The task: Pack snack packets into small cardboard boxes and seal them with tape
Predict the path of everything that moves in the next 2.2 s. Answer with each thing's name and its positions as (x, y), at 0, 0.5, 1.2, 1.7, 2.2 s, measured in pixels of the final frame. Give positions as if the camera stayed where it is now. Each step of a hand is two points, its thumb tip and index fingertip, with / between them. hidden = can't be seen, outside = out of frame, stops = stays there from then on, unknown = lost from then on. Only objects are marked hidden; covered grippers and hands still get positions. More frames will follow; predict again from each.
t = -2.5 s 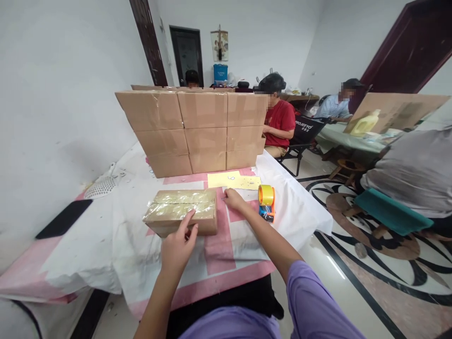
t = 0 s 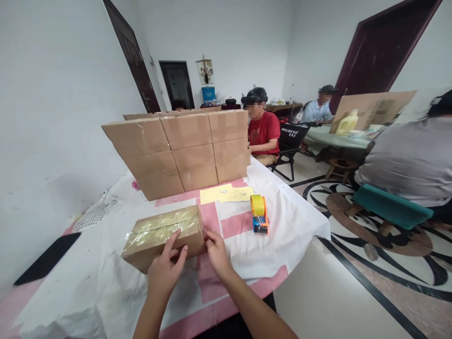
right hand: (206, 240)/(200, 229) (205, 239)/(200, 224) (203, 235)/(202, 224) (205, 237)/(202, 226) (193, 251)/(209, 217)

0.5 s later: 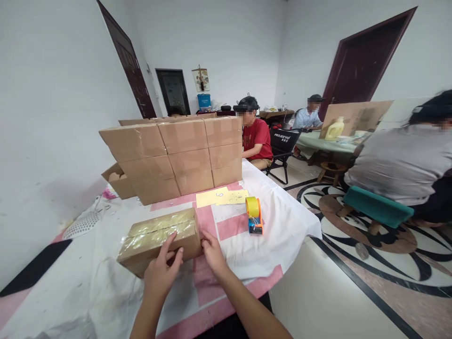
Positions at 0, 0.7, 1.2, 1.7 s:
right hand: (201, 241)/(197, 227) (199, 237)/(198, 226) (202, 238)/(199, 228) (189, 253)/(206, 219)

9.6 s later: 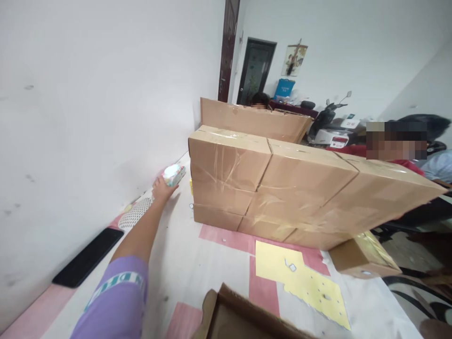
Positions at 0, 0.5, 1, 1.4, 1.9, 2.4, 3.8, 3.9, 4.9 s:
small cardboard box with flaps: (247, 320) (247, 320) (247, 320) (247, 320) (247, 320) (235, 323) outside outside outside
light blue and pink packet: (174, 174) (170, 173) (176, 231) outside outside outside outside outside hidden
left hand: (178, 186)/(163, 177) (171, 171)/(169, 171) (160, 244)/(170, 211) outside/(229, 307) outside/(199, 301) outside outside outside outside/(240, 334)

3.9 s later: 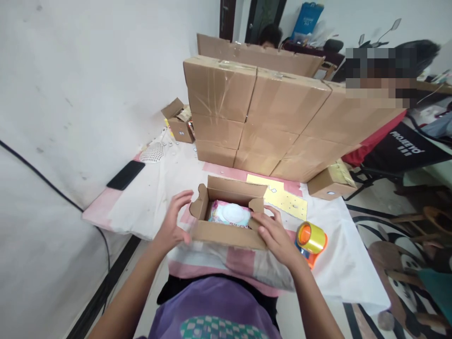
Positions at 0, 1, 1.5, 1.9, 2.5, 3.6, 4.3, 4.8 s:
small cardboard box with flaps: (230, 215) (237, 209) (234, 208) (231, 210) stops
orange and blue tape dispenser with yellow roll: (310, 242) (310, 242) (309, 244) (309, 242) (303, 248) (314, 242) (308, 253) (307, 273)
left hand: (195, 240)/(192, 199) (215, 210)/(226, 200) (227, 224)/(231, 202) unknown
right hand: (263, 225)/(254, 212) (269, 207)/(260, 207) (320, 235)/(332, 238) (316, 238)/(315, 240) (320, 244)/(311, 251) (333, 250)/(316, 259) (345, 254)/(326, 245) (344, 274)/(322, 283)

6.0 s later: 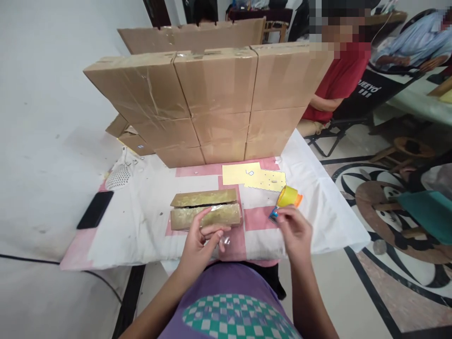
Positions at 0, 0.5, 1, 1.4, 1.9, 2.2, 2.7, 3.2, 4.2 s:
strip of clear tape: (225, 235) (193, 225) (175, 216) (167, 212) (168, 214) (170, 210) (178, 207) stops
left hand: (221, 231)/(210, 211) (170, 238)/(177, 235) (160, 246)/(172, 233) (157, 240)/(157, 224) (174, 236)/(174, 224) (174, 235)/(174, 225) (176, 234)/(180, 229) (174, 233)/(179, 228) (178, 230)/(181, 225)
right hand: (279, 218)/(277, 214) (206, 209)/(207, 215) (175, 204)/(180, 210) (169, 204)/(171, 210) (160, 210)/(164, 217) (159, 201)/(166, 207) (179, 196)/(181, 201) (180, 194)/(186, 196) (178, 198)/(185, 199)

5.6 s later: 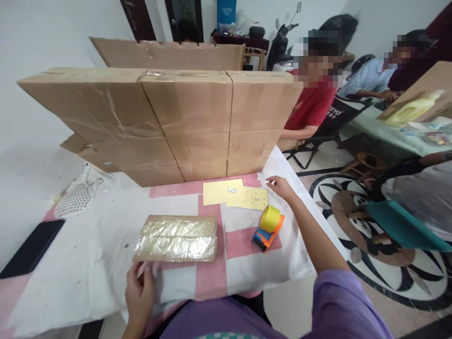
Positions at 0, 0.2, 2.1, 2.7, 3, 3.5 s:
small white label: (263, 180) (259, 175) (221, 236) (222, 235) (220, 235) (218, 238)
right hand: (268, 183)/(265, 181) (262, 181)/(257, 177) (223, 234)/(223, 236) (222, 234)/(223, 239) (222, 233)/(224, 242) (219, 234)/(220, 244)

